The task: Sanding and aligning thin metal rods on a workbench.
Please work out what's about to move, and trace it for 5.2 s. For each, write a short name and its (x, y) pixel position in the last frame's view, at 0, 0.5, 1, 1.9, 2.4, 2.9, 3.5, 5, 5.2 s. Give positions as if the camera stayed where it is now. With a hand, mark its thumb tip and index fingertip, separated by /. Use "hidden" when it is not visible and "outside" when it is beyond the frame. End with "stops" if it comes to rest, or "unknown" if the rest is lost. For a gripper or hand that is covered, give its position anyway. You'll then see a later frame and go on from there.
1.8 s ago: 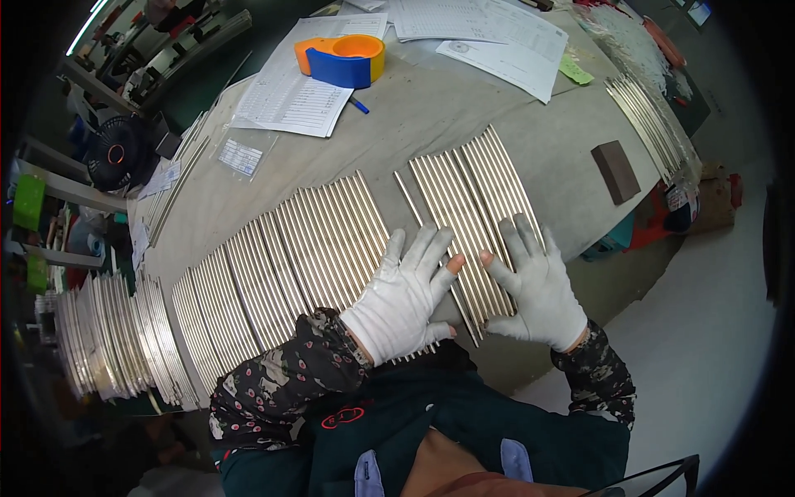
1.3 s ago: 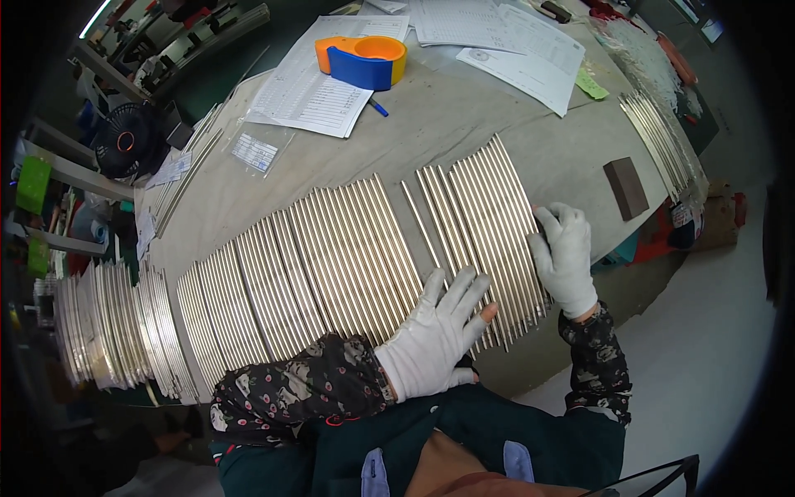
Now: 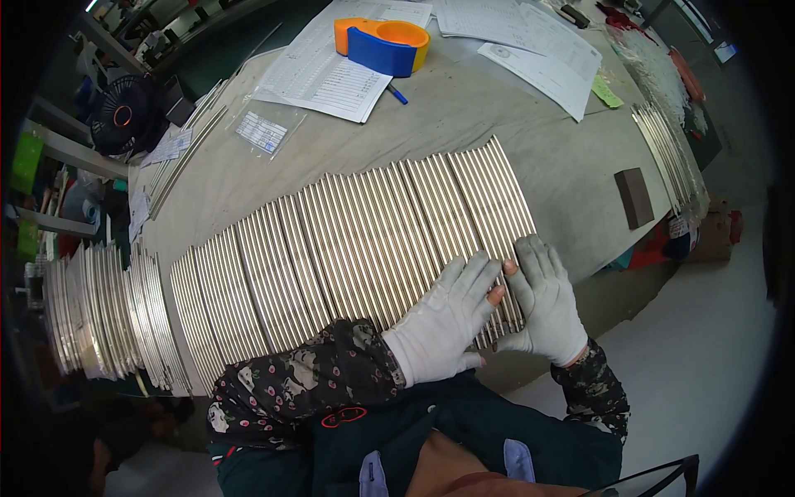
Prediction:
brown sanding block: (634, 198) (634, 198) (634, 198) (634, 198) (634, 198) (607, 188) (471, 236) (487, 225) (514, 218)
row of thin metal rods: (369, 255) (371, 258) (373, 272) (356, 267) stops
single thin metal rod: hidden hidden (460, 241) (464, 244) (480, 229) (510, 217) (473, 239) stops
left hand: (481, 361)/(493, 284) (457, 336)/(478, 262) (409, 168)/(417, 150) (431, 154)/(426, 148) (448, 154)/(446, 150) (475, 146)/(474, 144) (447, 154)/(448, 149) (440, 148)/(438, 145) (439, 149)/(437, 146)
right hand: (486, 351)/(506, 258) (568, 260)/(605, 204) (486, 348)/(484, 312) (481, 352)/(487, 316) (613, 196)/(633, 172) (593, 183)/(615, 157) (474, 235)/(504, 188) (483, 226)/(501, 182) (498, 218)/(522, 178)

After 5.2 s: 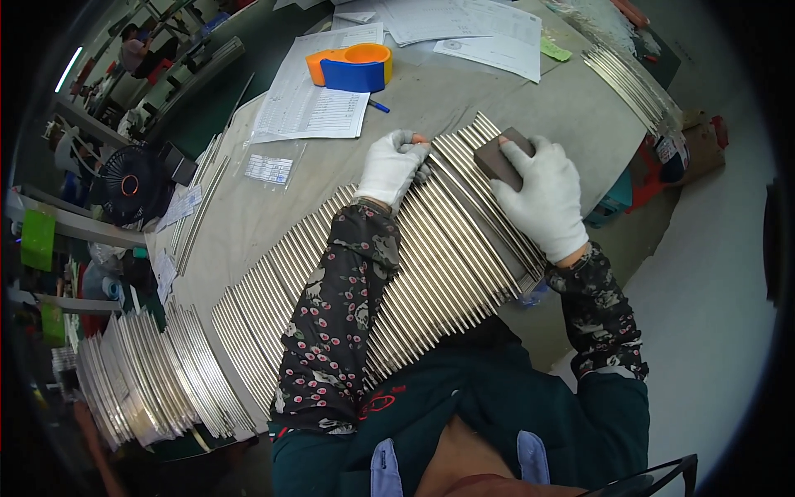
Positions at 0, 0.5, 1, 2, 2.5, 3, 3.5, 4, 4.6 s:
brown sanding block: (501, 159) (509, 163) (505, 154) (537, 152) (468, 146) (474, 142) (437, 152) (432, 128) (396, 168)
row of thin metal rods: (397, 276) (397, 276) (397, 276) (390, 249) (389, 242) (384, 243) (371, 253) stops
left hand: (426, 143)/(423, 141) (427, 144)/(424, 142) (424, 144)/(421, 142) (516, 260)/(516, 198) (517, 283)/(516, 218) (520, 282)/(519, 215) (522, 278)/(512, 220) (528, 281)/(504, 229) (524, 292)/(495, 254)
right hand: (494, 183)/(503, 143) (507, 186)/(516, 146) (495, 182)/(503, 143) (531, 172)/(541, 133) (471, 175)/(461, 138) (480, 166)/(478, 128) (453, 178)/(449, 135) (446, 149)/(447, 114) (413, 193)/(408, 161)

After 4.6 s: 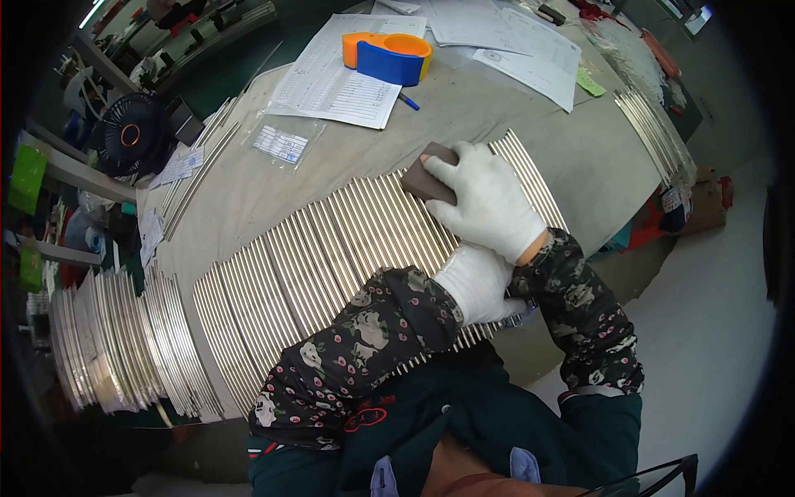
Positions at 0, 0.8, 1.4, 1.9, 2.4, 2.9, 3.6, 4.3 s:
brown sanding block: (430, 174) (588, 150) (592, 154) (594, 154) (594, 152) (562, 256) (541, 281) (545, 227)
row of thin metal rods: (373, 255) (399, 248) (395, 258) (392, 262) (388, 265) (407, 271) (413, 269) (413, 269)
single thin metal rod: hidden hidden hidden hidden hidden hidden (479, 229) (492, 218)
left hand: (520, 319)/(497, 275) (544, 291)/(557, 233) (521, 327)/(536, 263) (516, 330)/(535, 280) (516, 342)/(530, 282) (429, 165)/(421, 138) (437, 158)/(433, 146) (458, 141)/(449, 128)
right hand: (431, 200)/(432, 166) (597, 148)/(586, 133) (600, 157)/(593, 137) (600, 158)/(591, 137) (601, 154)/(591, 136) (538, 298)/(581, 224) (517, 314)/(562, 261) (520, 258)/(560, 197)

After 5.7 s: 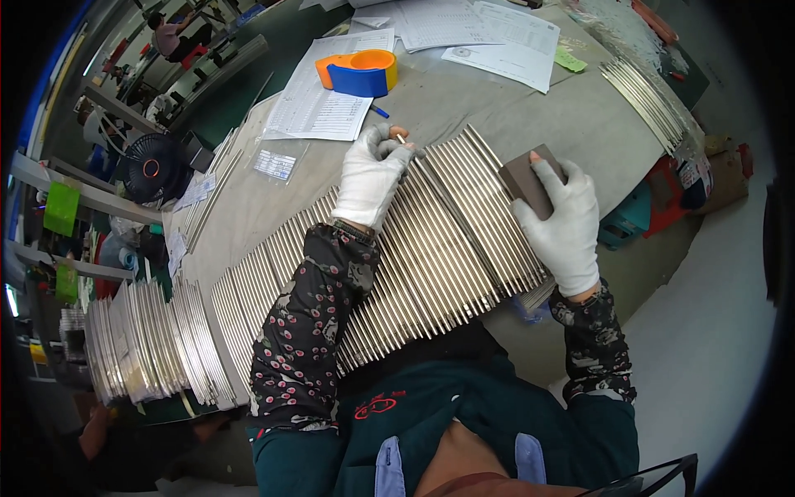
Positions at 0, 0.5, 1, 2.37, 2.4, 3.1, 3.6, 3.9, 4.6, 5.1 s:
brown sanding block: (530, 181) (570, 205) (554, 188) (456, 139) (445, 148) (545, 140) stops
row of thin metal rods: (391, 263) (383, 256) (373, 260) (371, 257) (371, 257) (352, 279) (361, 270) (382, 261) (388, 261) (389, 259)
left hand: (410, 144)/(404, 134) (496, 297)/(504, 229) (519, 311)/(525, 249) (521, 310)/(519, 253) (523, 308)/(521, 250) (442, 369)/(445, 309) (411, 371)/(396, 317) (400, 365)/(388, 316) (390, 366)/(386, 315) (390, 362)/(385, 313)
right hand: (520, 203)/(537, 158) (564, 221)/(582, 181) (549, 205)/(563, 165) (453, 166)/(456, 132) (457, 163)/(460, 129) (503, 259)/(494, 193) (512, 247)/(508, 217) (542, 237)/(537, 232) (538, 243)/(533, 231) (530, 245)/(524, 238)

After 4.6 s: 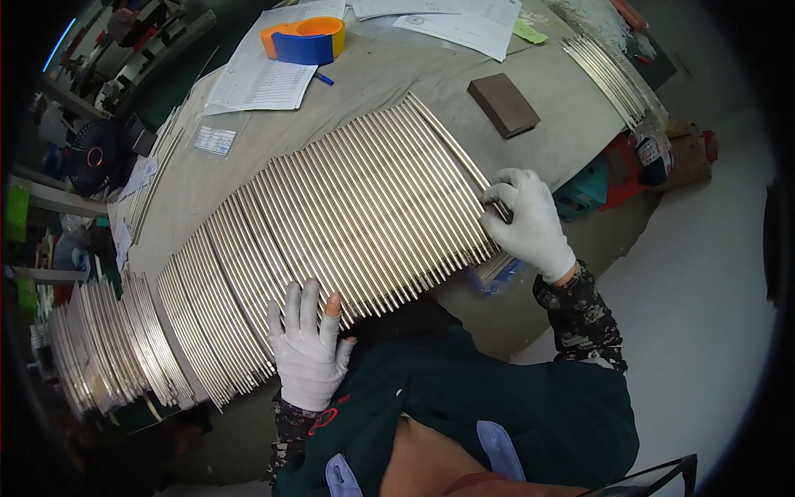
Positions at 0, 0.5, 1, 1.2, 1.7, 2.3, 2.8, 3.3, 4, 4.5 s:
row of thin metal rods: (335, 232) (337, 231) (332, 231) (328, 232) (324, 235) (319, 241) (318, 243) (313, 245) stops
left hand: (346, 345)/(336, 291) (346, 341)/(335, 288) (344, 341)/(334, 288) (346, 339)/(336, 287) (352, 339)/(340, 289) (354, 338)/(341, 285) (355, 338)/(343, 287) (362, 342)/(346, 290) (406, 328)/(406, 278) (400, 337)/(398, 291)
right hand: (495, 210)/(489, 197) (486, 211)/(479, 204) (475, 216)/(469, 203) (468, 228)/(468, 214) (456, 234)/(442, 232) (457, 240)/(438, 240) (442, 248)/(420, 247) (434, 254)/(415, 252) (421, 260)/(395, 254) (412, 268)/(387, 264)

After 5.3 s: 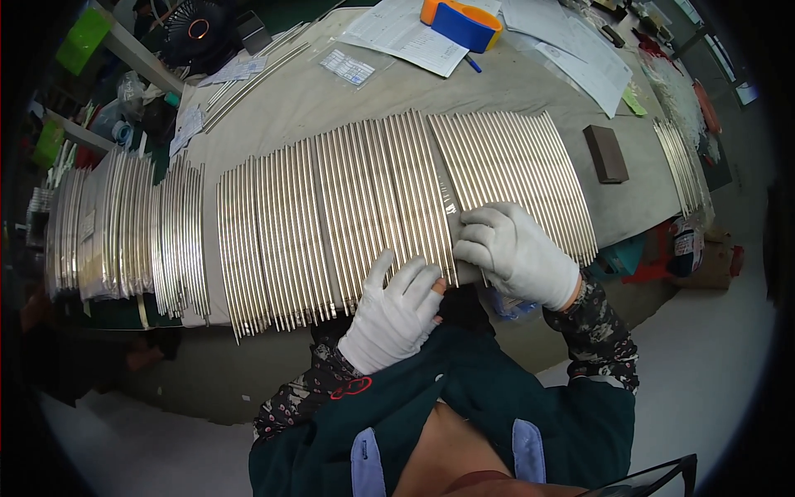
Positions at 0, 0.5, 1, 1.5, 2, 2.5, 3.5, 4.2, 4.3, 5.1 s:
row of thin metal rods: (402, 209) (395, 213) (391, 214) (385, 214) (377, 216) (378, 218) (360, 219) (350, 217) (349, 216) (337, 216)
left hand: (435, 323)/(440, 284) (424, 325)/(425, 285) (411, 324)/(410, 282) (400, 320)/(392, 283) (389, 319)/(374, 280) (380, 321)/(354, 283) (360, 324)/(331, 294) (337, 320)/(304, 295) (335, 319)/(302, 296) (310, 312)/(276, 293)
right hand: (475, 267)/(460, 253) (459, 271)/(446, 256) (450, 277)/(430, 265) (433, 280)/(417, 268) (419, 282)/(400, 270) (409, 281)/(382, 266) (372, 288)/(349, 271) (349, 290)/(326, 273) (347, 291)/(326, 273) (321, 289)/(299, 273)

